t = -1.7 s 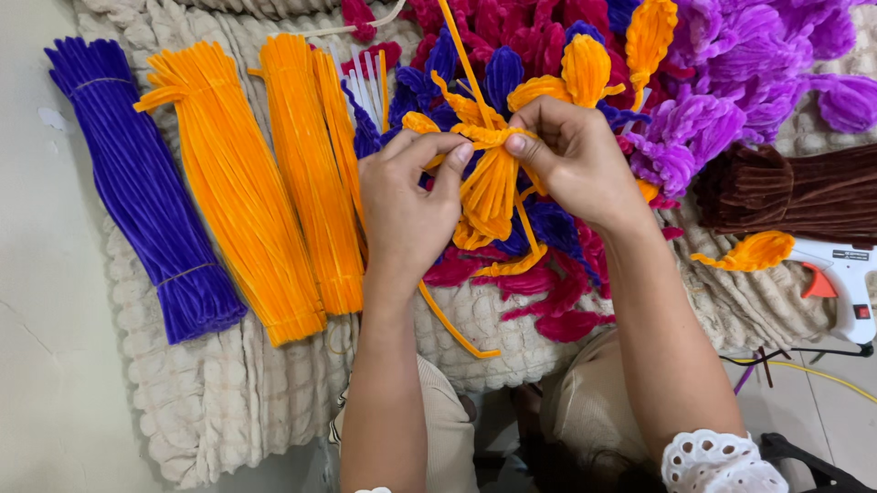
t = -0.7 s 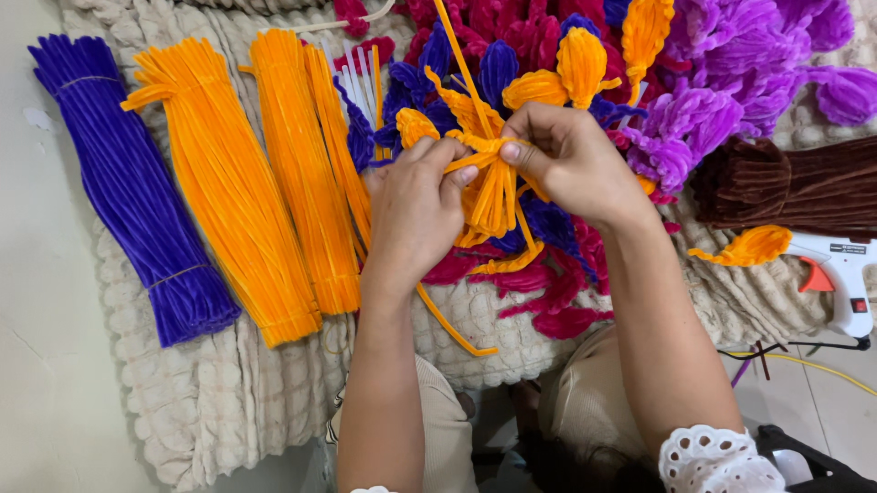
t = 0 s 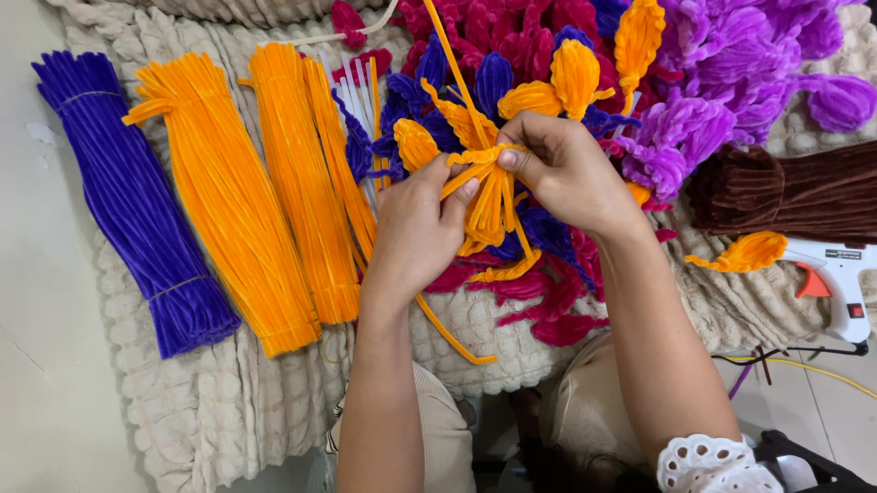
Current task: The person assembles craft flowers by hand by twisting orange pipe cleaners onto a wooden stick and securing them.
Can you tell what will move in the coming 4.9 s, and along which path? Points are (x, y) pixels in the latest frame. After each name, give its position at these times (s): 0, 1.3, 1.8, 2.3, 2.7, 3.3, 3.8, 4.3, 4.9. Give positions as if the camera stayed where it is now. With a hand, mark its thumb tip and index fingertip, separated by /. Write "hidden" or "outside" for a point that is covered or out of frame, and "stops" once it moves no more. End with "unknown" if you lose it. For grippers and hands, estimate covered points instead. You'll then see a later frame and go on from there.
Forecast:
orange pipe cleaner petal: (489, 189) (484, 188) (482, 167) (487, 162) (472, 193) (439, 170) (449, 169) (467, 192) (471, 185)
left hand: (472, 177)/(469, 180) (495, 173)/(477, 173) (420, 153)/(424, 169) (406, 172)/(411, 189) (476, 163)/(473, 157) (411, 141)/(411, 142) (427, 133)/(427, 125) (478, 160)/(472, 146) (459, 162)/(464, 156)
right hand: (496, 149)/(498, 157) (488, 153)/(487, 157) (504, 136)/(503, 137) (519, 133)/(525, 140) (487, 157)/(471, 147) (511, 138)/(515, 150) (522, 167)/(466, 124) (471, 167)/(464, 159) (478, 156)/(479, 151)

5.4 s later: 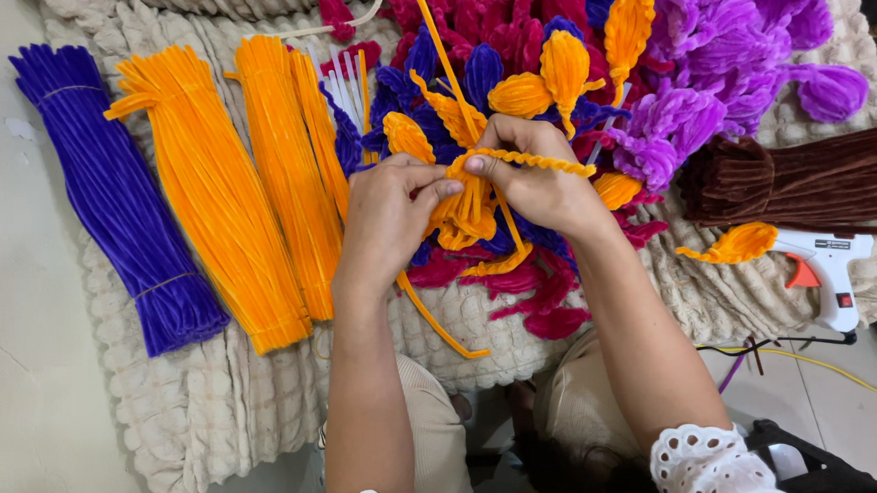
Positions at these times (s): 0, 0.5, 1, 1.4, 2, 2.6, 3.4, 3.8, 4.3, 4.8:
orange pipe cleaner petal: (465, 192) (469, 177) (453, 136) (454, 140) (443, 131) (448, 124) (451, 133) (451, 140) (440, 124) (427, 115)
left hand: (462, 180)/(458, 175) (473, 183)/(469, 175) (461, 148)/(462, 152) (460, 154)/(459, 157) (453, 146)/(452, 154) (457, 162)/(451, 161) (471, 170)/(459, 182) (458, 167)/(449, 185) (452, 152)/(407, 191) (458, 134)/(446, 175)
right hand: (469, 155)/(477, 164) (466, 140)/(472, 148) (468, 151)/(459, 134) (478, 161)/(471, 148) (459, 169)/(450, 168) (456, 162)/(453, 164) (451, 181)/(454, 179) (445, 180)/(459, 178) (512, 92)/(509, 91) (468, 145)/(459, 129)

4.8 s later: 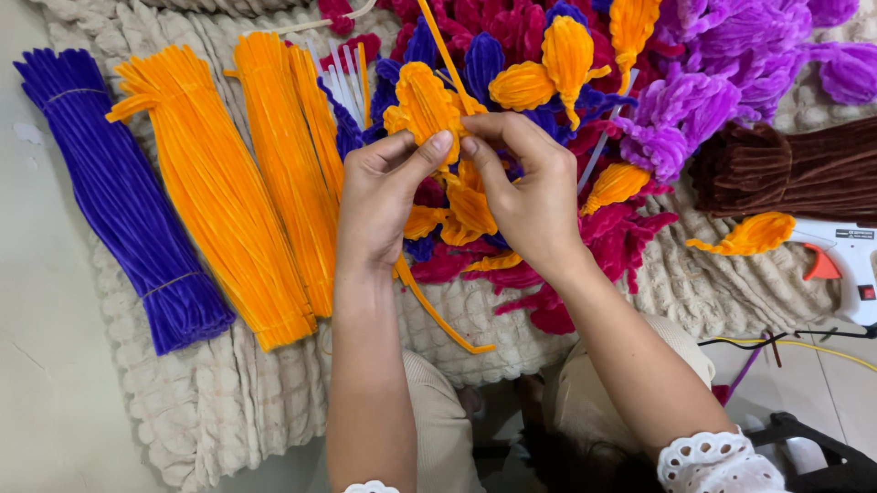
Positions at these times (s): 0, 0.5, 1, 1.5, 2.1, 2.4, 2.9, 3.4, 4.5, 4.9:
orange pipe cleaner petal: (426, 107) (419, 104) (419, 103) (402, 128) (407, 131) (414, 130) (424, 160) (435, 161) (459, 129) (470, 229)
left hand: (458, 126)/(447, 169) (449, 124)/(446, 148) (453, 118)/(453, 141) (446, 120)/(435, 112) (451, 116)/(443, 116) (458, 116)/(449, 113) (415, 137)/(418, 117) (439, 163)/(427, 180) (443, 126)/(435, 159) (448, 225)/(413, 271)
right hand: (469, 137)/(459, 121) (465, 144)/(452, 125) (451, 147)/(453, 125) (455, 140)/(445, 133) (463, 134)/(463, 115) (470, 124)/(468, 117) (486, 142)/(468, 157) (461, 144)/(466, 175) (466, 164)/(464, 179) (452, 208)/(459, 218)

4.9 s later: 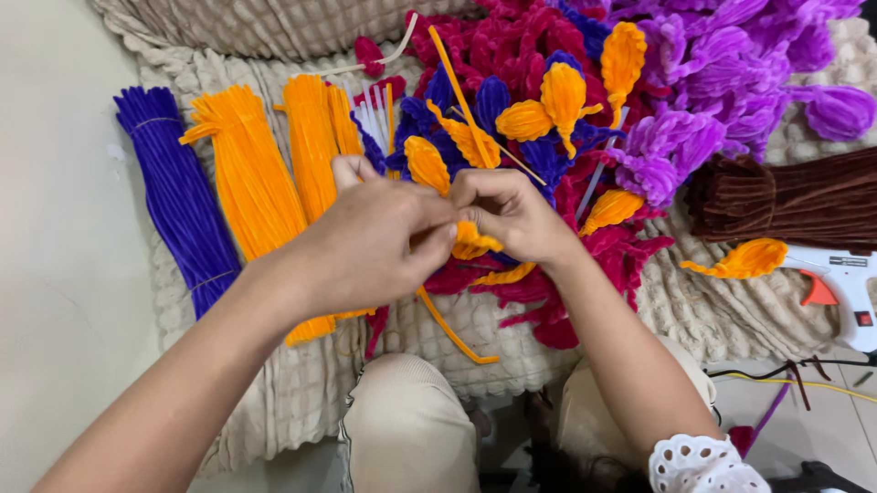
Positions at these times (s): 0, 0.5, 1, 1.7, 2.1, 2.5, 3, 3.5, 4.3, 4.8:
orange pipe cleaner petal: (469, 233) (449, 222) (520, 182) (525, 242) (516, 165) (517, 175) (469, 139) (462, 157) (445, 176) (463, 167)
left hand: (449, 228)/(418, 265) (430, 191)/(426, 212) (481, 181)/(490, 216) (514, 249)/(510, 288) (506, 200)/(501, 162) (498, 173)/(510, 190) (461, 128)/(456, 132) (455, 134)/(462, 149) (425, 147)/(453, 170) (442, 135)/(459, 172)
right hand: (454, 214)/(462, 225) (448, 190)/(469, 217) (500, 194)/(505, 194) (521, 235)/(525, 229) (569, 143)/(584, 149) (561, 171)/(553, 155) (516, 138)/(496, 130) (482, 175)/(474, 186) (469, 191)/(473, 204) (491, 170)/(486, 186)

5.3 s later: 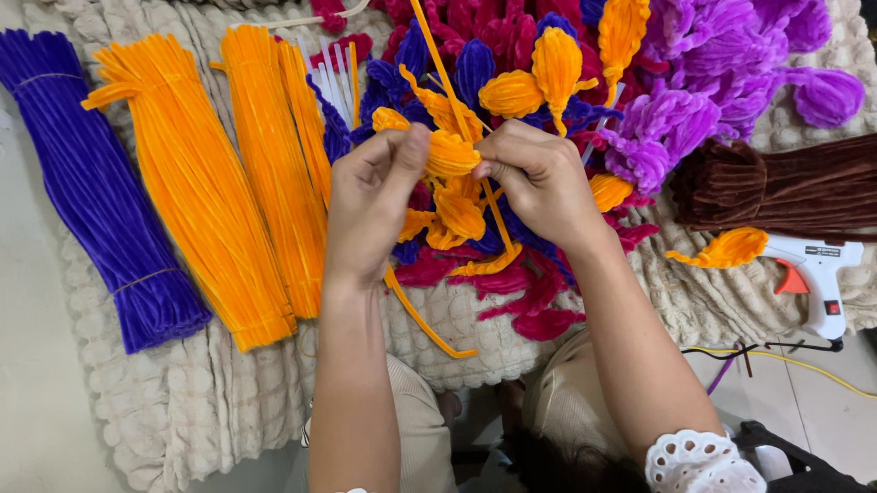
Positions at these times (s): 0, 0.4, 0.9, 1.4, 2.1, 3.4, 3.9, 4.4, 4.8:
orange pipe cleaner petal: (445, 153) (448, 161) (441, 169) (440, 126) (460, 139) (464, 141) (479, 151) (470, 144) (466, 139)
left hand: (429, 122)/(447, 168) (422, 122)/(444, 158) (429, 127)/(431, 187) (455, 129)/(461, 128) (473, 146)/(479, 153) (484, 157)/(487, 160) (490, 161)/(493, 167) (476, 162)/(471, 166) (472, 152)/(471, 155)
right hand: (477, 152)/(467, 168) (478, 159)/(470, 172) (470, 161)/(458, 173) (474, 143)/(463, 133) (476, 163)/(476, 157) (489, 141)/(482, 150) (492, 175)/(481, 175) (496, 157)/(474, 144) (487, 154)/(478, 148)

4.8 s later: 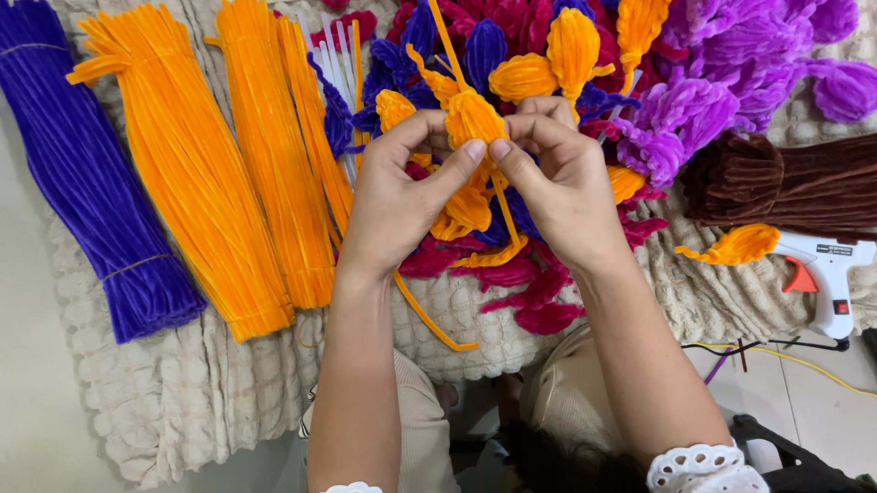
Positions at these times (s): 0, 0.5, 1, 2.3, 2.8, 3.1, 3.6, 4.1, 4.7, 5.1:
orange pipe cleaner petal: (474, 127) (465, 142) (458, 146) (484, 145) (471, 138) (479, 148) (477, 153) (480, 151) (480, 135) (479, 138)
left hand: (482, 142)/(480, 145) (468, 158)/(474, 150) (462, 175)/(473, 148) (481, 164)/(444, 118) (470, 155)/(421, 118) (472, 165)/(431, 126) (476, 166)/(437, 123) (470, 162)/(425, 121) (468, 155)/(424, 101) (468, 155)/(418, 111)
right hand: (495, 144)/(486, 137) (484, 161)/(463, 151) (467, 172)/(457, 172) (495, 159)/(473, 148) (486, 155)/(476, 155) (495, 162)/(463, 148) (492, 166)/(465, 147) (490, 162)/(468, 163) (500, 151)/(476, 135) (488, 164)/(478, 152)

